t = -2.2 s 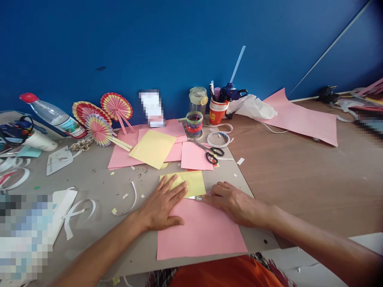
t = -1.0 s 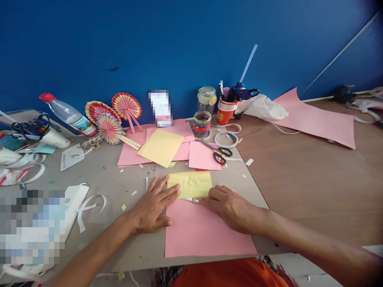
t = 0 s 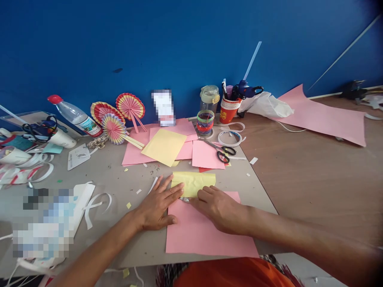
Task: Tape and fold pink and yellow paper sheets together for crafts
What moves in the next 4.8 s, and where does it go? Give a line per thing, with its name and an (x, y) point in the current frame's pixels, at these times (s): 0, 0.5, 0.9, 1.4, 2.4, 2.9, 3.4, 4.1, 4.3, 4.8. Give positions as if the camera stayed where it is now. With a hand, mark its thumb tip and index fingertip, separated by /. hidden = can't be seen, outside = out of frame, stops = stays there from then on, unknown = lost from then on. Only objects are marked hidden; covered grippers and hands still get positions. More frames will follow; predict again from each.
large pink paper sheet: (209, 226) (209, 226) (209, 226) (209, 226) (209, 226) (208, 217) stops
silver craft knife: (192, 202) (189, 201) (188, 202) (187, 203) (185, 204) (185, 207) (182, 208) (223, 154) (218, 156) (221, 156)
right hand: (210, 210)/(191, 202) (204, 212)/(186, 201) (203, 210)/(186, 201) (204, 211)/(185, 202) (202, 214)/(181, 203) (201, 217)/(179, 204) (200, 216)/(180, 206) (233, 159)/(223, 151) (224, 156)/(216, 151) (200, 189)/(194, 182)

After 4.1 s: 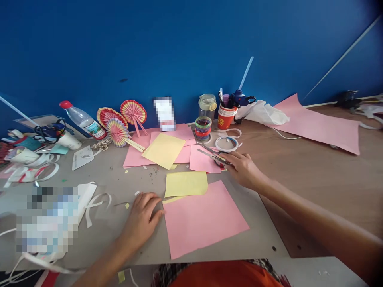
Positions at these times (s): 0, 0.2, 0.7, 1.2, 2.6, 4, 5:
large pink paper sheet: (202, 218) (202, 218) (204, 219) (190, 236) (192, 236) (194, 231) (191, 220)
left hand: (161, 208)/(162, 201) (164, 205)/(164, 202) (162, 206)/(161, 208) (153, 207)/(156, 210) (156, 205)/(159, 204) (158, 201)/(161, 198) (161, 188)/(167, 185)
right hand: (229, 164)/(219, 155) (221, 160)/(214, 155) (196, 192)/(191, 185) (197, 186)/(189, 182) (205, 208)/(200, 210) (211, 190)/(204, 192) (197, 190)/(193, 189)

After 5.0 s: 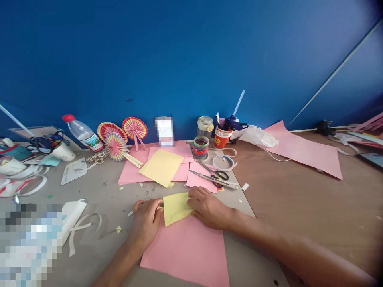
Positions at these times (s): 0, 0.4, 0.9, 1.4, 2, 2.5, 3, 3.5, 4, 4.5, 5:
large pink paper sheet: (188, 247) (187, 245) (181, 237) (179, 236) (185, 217) (186, 217) (186, 217) (186, 217) (186, 223) (196, 251) (227, 260)
creased yellow paper rectangle: (181, 206) (172, 159) (170, 144) stops
small yellow paper square: hidden hidden hidden hidden hidden hidden hidden hidden (239, 174) (245, 175) (215, 222)
small red paper square: (200, 192) (200, 192) (200, 192) (200, 192) (200, 192) (203, 190) (207, 187) (211, 184) (211, 185) (221, 180) (202, 204)
small pink paper square: (202, 178) (202, 178) (202, 178) (202, 178) (202, 178) (203, 177) (203, 176) (205, 171) (201, 176) stops
left hand: (158, 208)/(163, 206) (156, 208)/(162, 203) (151, 206)/(157, 202) (193, 245)/(200, 228) (199, 192)/(199, 188) (202, 186)/(201, 190) (208, 189)/(204, 186) (203, 178)/(202, 182) (196, 186)/(200, 185) (191, 246)/(198, 234) (191, 211)/(205, 200)
right hand: (195, 212)/(191, 210) (185, 161)/(185, 167) (194, 175)/(188, 176) (230, 201)/(227, 202) (220, 180)/(217, 174) (230, 190)/(229, 194) (224, 187)/(226, 192) (227, 179)/(228, 184) (263, 168)/(262, 174) (269, 172)/(267, 177) (268, 207)/(259, 210)

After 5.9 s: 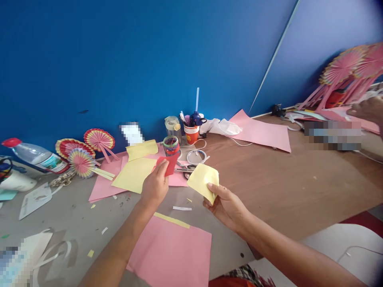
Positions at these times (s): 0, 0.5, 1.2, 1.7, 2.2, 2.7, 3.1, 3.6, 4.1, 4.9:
large pink paper sheet: (172, 253) (172, 253) (163, 253) (160, 250) (157, 243) stops
small yellow paper square: (203, 181) (199, 185) (197, 198) (185, 206) (189, 221) (191, 226) stops
small red paper square: (168, 164) (181, 165) stops
left hand: (165, 173)/(169, 161) (174, 169)/(177, 164) (172, 227)/(177, 215) (177, 259)/(177, 222) (170, 244)/(168, 215) (171, 245)/(172, 217) (171, 245)/(172, 217) (172, 247)/(171, 217) (175, 240)/(171, 214) (173, 236)/(171, 213)
right hand: (207, 185)/(208, 185) (203, 188)/(198, 185) (198, 185)/(202, 189) (189, 193)/(185, 186) (192, 207)/(182, 209) (193, 209)/(185, 211) (194, 206)/(186, 209) (194, 207)/(185, 209) (193, 207)/(188, 213) (191, 208)/(190, 209)

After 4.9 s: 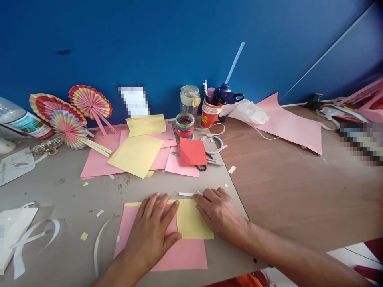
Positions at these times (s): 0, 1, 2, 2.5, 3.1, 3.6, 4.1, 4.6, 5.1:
silver craft knife: (208, 161) (208, 161) (208, 161) (208, 161) (214, 155) (214, 165) (218, 152) (220, 159) (223, 146)
small red paper square: (193, 152) (193, 152) (193, 152) (193, 152) (197, 152) (184, 162) stops
right hand: (201, 202)/(198, 203) (211, 201)/(201, 203) (218, 184)/(211, 185) (215, 168)/(209, 164) (223, 162)/(214, 162) (219, 166)/(217, 176) (217, 156)/(213, 166) (219, 169)/(211, 161) (220, 156)/(217, 144)

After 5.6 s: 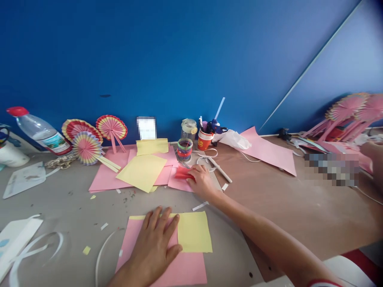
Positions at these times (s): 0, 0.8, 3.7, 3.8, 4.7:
small red paper square: (183, 173) (142, 157) (148, 156) stops
left hand: (175, 241)/(178, 217) (178, 246)/(179, 218) (180, 245)/(177, 219) (180, 245)/(176, 219) (168, 224)/(173, 215)
right hand: (191, 178)/(188, 177) (149, 157)/(148, 155) unknown

